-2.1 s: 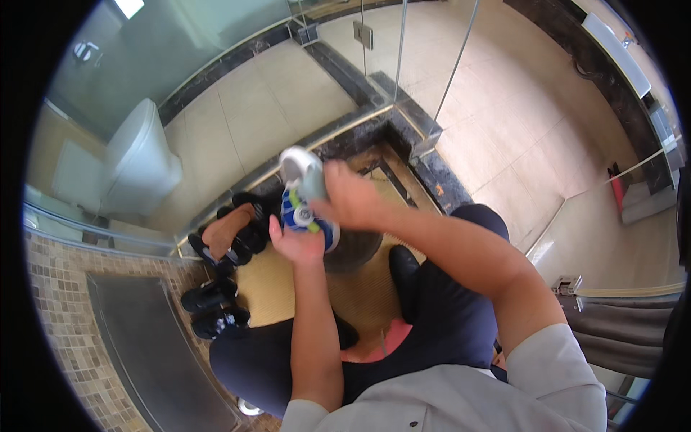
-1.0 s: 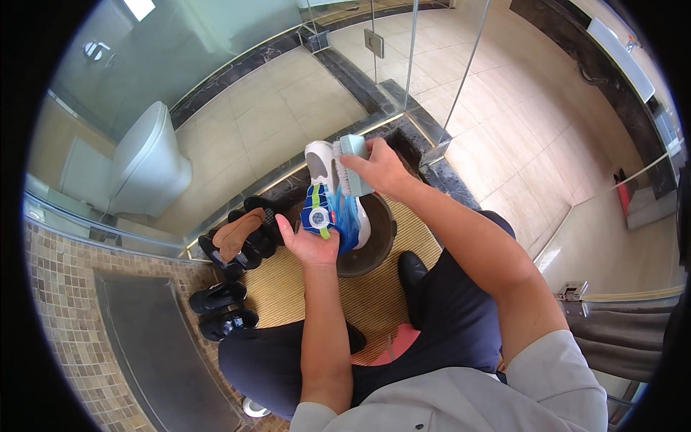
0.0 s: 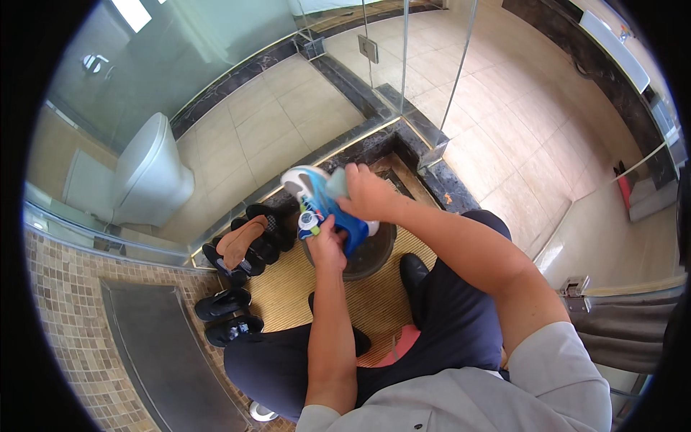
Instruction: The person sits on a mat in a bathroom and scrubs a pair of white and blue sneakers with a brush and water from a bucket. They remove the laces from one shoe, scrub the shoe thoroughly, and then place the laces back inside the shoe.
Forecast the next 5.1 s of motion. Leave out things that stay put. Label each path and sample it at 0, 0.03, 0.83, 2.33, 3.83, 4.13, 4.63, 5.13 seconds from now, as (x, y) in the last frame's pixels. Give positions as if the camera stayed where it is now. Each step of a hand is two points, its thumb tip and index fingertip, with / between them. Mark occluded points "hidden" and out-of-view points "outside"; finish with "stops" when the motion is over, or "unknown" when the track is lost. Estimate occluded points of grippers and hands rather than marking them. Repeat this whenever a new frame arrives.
white and blue sneaker with dial: (326, 207) (317, 209) (312, 212) (318, 215) (298, 210) (298, 212) (321, 222) (333, 237)
pale blue scrub brush: (339, 185) (339, 193) (333, 215) (322, 182) (331, 191) (333, 195) (334, 183) (320, 193)
left hand: (330, 216)/(324, 208) (324, 217)/(319, 210) (313, 221)/(329, 209) (303, 212)/(312, 203) (273, 225)/(274, 212) (271, 226)/(272, 211) (293, 227)/(306, 213) (308, 246)/(318, 221)
right hand: (340, 200)/(355, 173) (341, 207)/(354, 180) (335, 224)/(349, 206) (326, 198)/(337, 159) (347, 208)/(345, 180) (353, 213)/(349, 185) (336, 197)/(339, 170) (331, 202)/(329, 175)

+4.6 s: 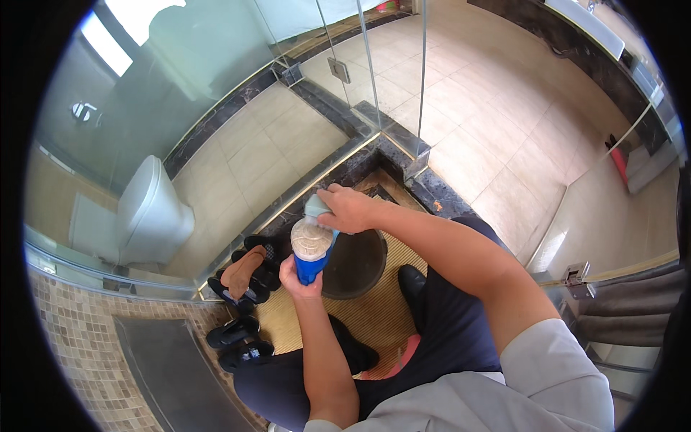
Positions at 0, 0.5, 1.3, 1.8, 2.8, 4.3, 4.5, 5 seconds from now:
white and blue sneaker with dial: (312, 246) (326, 259) (334, 254) (324, 235) (290, 240) (335, 241) (308, 243) (320, 246)
pale blue scrub brush: (317, 208) (305, 220) (328, 201) (340, 179) (316, 213) (329, 178) (326, 231) (324, 226)
left hand: (286, 254)/(298, 239) (303, 270)/(311, 246) (333, 273)/(333, 238) (311, 269)/(308, 228) (274, 257)/(278, 242) (336, 258)/(336, 245) (320, 257)/(317, 243) (328, 259)/(326, 244)
right hand: (320, 222)/(321, 195) (317, 227)/(312, 201) (339, 215)/(325, 187) (334, 176)/(343, 156) (312, 226)/(326, 208) (330, 196)/(334, 171) (332, 235)/(333, 210) (327, 231)/(335, 205)

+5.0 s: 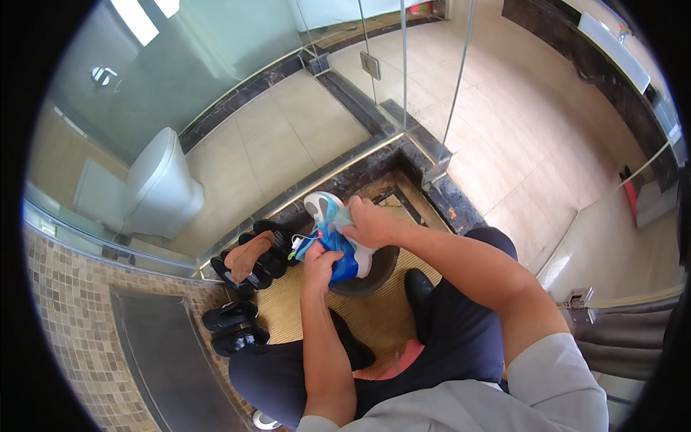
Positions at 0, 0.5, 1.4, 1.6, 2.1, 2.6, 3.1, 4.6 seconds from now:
white and blue sneaker with dial: (336, 240) (313, 234) (328, 243) (337, 235) (321, 251) (316, 237) (314, 246) (322, 251)
pale blue scrub brush: (342, 219) (344, 226) (324, 199) (351, 172) (324, 209) (348, 195) (325, 215) (320, 238)
left hand: (342, 253)/(342, 238) (324, 242)/(319, 231) (306, 240)/(313, 227) (311, 248)/(315, 232) (295, 253)/(308, 231) (290, 254)/(302, 230) (295, 254)/(306, 236) (310, 253)/(319, 237)
right hand: (344, 225)/(356, 200) (347, 243)/(353, 215) (329, 207)/(335, 175) (342, 189)/(352, 160) (334, 215)/(327, 176) (357, 207)/(340, 180) (344, 215)/(326, 191) (322, 247)/(335, 220)

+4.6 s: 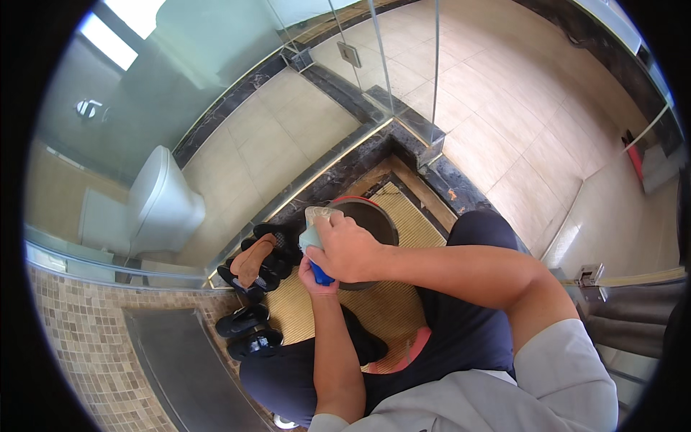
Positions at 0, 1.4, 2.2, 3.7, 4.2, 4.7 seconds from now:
white and blue sneaker with dial: (320, 248) (360, 244) (344, 258) (359, 250) (351, 252) (355, 237)
pale blue scrub brush: (311, 239) (373, 192) (340, 191) (347, 201) (336, 203) (338, 196)
left hand: (307, 252)/(315, 235) (331, 255)/(337, 240) (345, 253)/(346, 248) (364, 248)/(360, 240) (344, 252)/(347, 246) (350, 238)/(348, 234)
right hand: (313, 248)/(324, 218) (364, 186)/(372, 182) (330, 182)/(350, 174) (338, 202)/(348, 181) (329, 200)/(341, 182) (331, 195)/(342, 177)

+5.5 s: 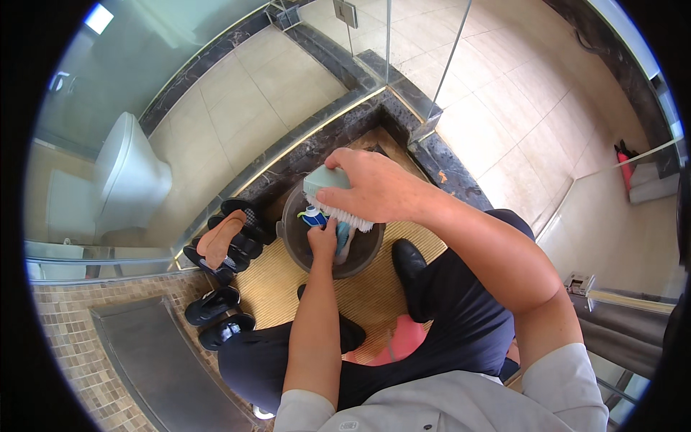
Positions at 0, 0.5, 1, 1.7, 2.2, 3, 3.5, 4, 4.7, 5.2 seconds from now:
white and blue sneaker with dial: (333, 230) (338, 234) (338, 229) (297, 207) (294, 205) (295, 228) (302, 232) (302, 230) (299, 231) (303, 214)
pale blue scrub brush: (334, 195) (333, 196) (325, 190) (338, 166) (339, 166) (339, 164) (345, 168) (343, 170) (332, 168) (345, 160)
left hand: (333, 219)/(333, 227) (324, 210)/(327, 212) (321, 214)/(324, 212) (272, 219)/(284, 202) (273, 219)/(284, 200) (272, 221)/(290, 207) (276, 222)/(293, 212) (279, 220)/(295, 213) (272, 228)/(287, 215) (258, 240)/(281, 218)
right hand: (329, 192)/(342, 168) (326, 194)/(340, 169) (315, 188)/(329, 159) (327, 158)/(344, 137) unknown

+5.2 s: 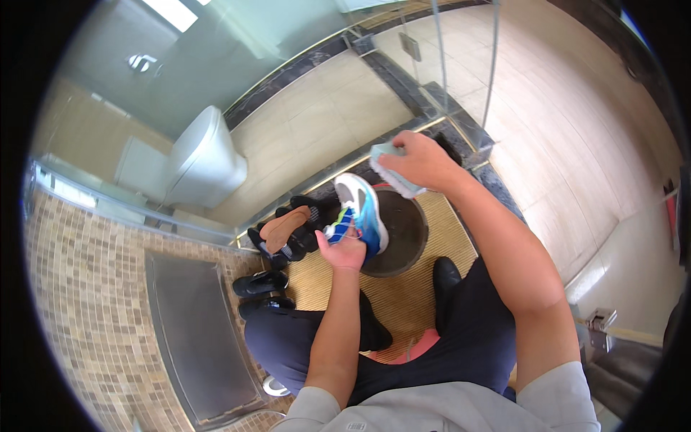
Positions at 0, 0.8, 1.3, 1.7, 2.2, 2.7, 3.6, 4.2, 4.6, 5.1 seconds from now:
white and blue sneaker with dial: (358, 216) (329, 216) (283, 203) (198, 245) (263, 346) (271, 340) stops
pale blue scrub brush: (393, 170) (407, 170) (402, 171) (409, 171) (410, 192) (408, 194) (405, 200) (408, 201) (404, 219) (381, 254)
left hand: (315, 230)/(339, 216) (334, 219)/(343, 210) (290, 199)/(303, 187) (189, 251)/(199, 239) (273, 364)/(272, 346) (290, 347)/(287, 341) (293, 330)/(304, 320) (302, 342)/(308, 344) (294, 337)/(306, 339) (292, 341)/(306, 344)
right hand: (383, 159)/(398, 149) (394, 154)/(401, 147) (390, 155)/(397, 149) (397, 155)/(404, 147) (396, 179)/(404, 171) (397, 182)/(405, 174) (395, 188)/(402, 179) (399, 191)/(405, 179) (406, 190)/(405, 181) (394, 191)/(398, 190)

